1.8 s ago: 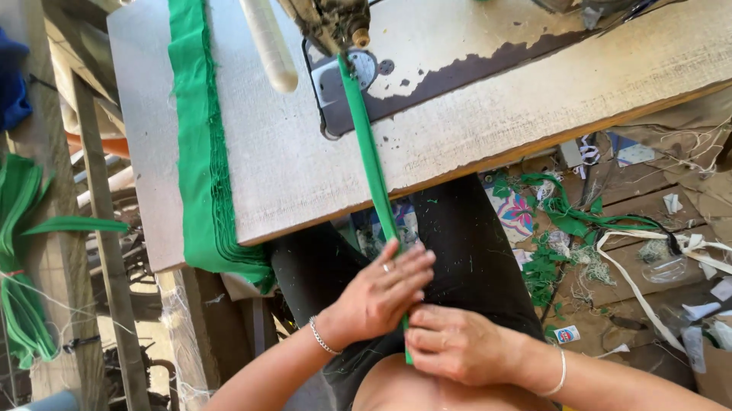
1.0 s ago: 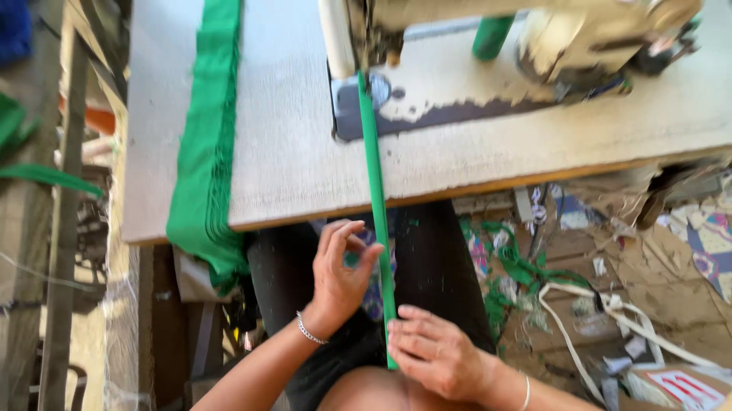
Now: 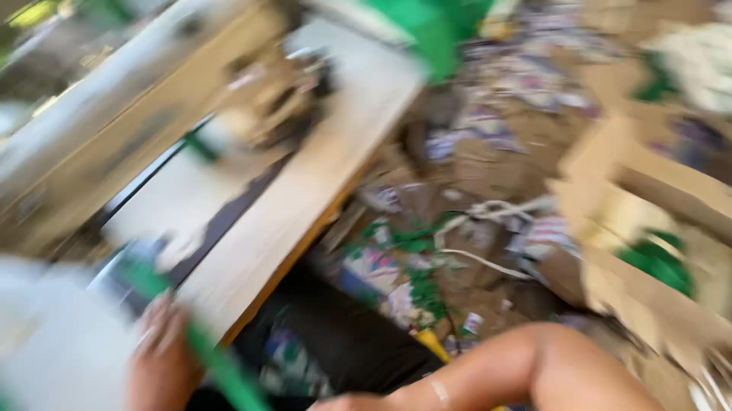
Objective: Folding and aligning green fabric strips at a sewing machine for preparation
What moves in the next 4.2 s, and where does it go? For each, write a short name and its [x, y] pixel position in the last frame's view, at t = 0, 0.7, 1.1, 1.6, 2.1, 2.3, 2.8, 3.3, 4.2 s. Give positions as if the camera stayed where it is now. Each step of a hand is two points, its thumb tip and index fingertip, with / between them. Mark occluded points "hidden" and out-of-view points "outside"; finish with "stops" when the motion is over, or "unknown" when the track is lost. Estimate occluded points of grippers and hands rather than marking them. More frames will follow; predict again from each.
narrow folded green fabric strip: [217, 360] [219, 355] [228, 307] [218, 344] [222, 339] [222, 343] [229, 343] [211, 345] [212, 347]
left hand: [189, 340]/[185, 300] [248, 392]/[249, 383] [266, 365]/[266, 376] [268, 375]/[273, 379] [298, 394]/[301, 400] outside [321, 407]/outside [181, 359]/[170, 340] [161, 292]/[142, 268]
right hand: outside outside [364, 370]/[360, 376] outside outside outside outside outside outside

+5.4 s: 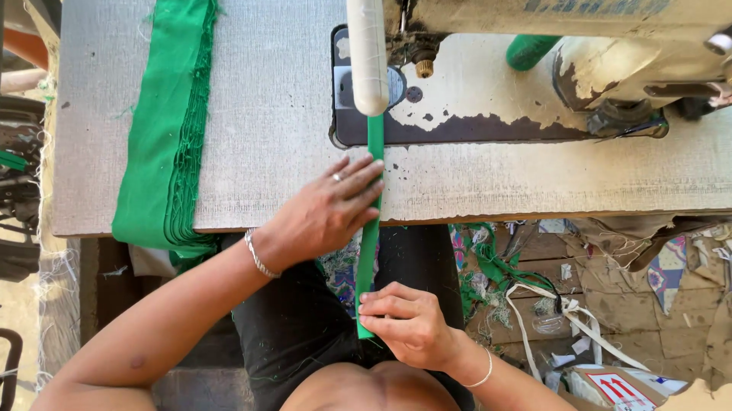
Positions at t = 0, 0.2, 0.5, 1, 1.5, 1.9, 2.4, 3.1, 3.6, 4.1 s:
narrow folded green fabric strip: [373, 203] [374, 200] [378, 197] [380, 193] [381, 202] [381, 124] [385, 98] [364, 4] outside [357, 6]
left hand: [378, 218]/[387, 189] [376, 282]/[385, 254] [352, 217]/[361, 214] [365, 55]/[358, 52] outside [406, 8]/outside [379, 85]/[381, 78] [371, 138]/[369, 143] [360, 136]/[369, 130] [354, 139]/[363, 139]
right hand: [367, 325]/[364, 325] [373, 328]/[365, 323] [379, 324]/[373, 319] [380, 336]/[376, 333] [382, 276]/[377, 274] [388, 195]/[381, 203] [381, 137]/[378, 149] [383, 150]/[386, 151] [382, 146]/[380, 132] [395, 159]/[381, 143]

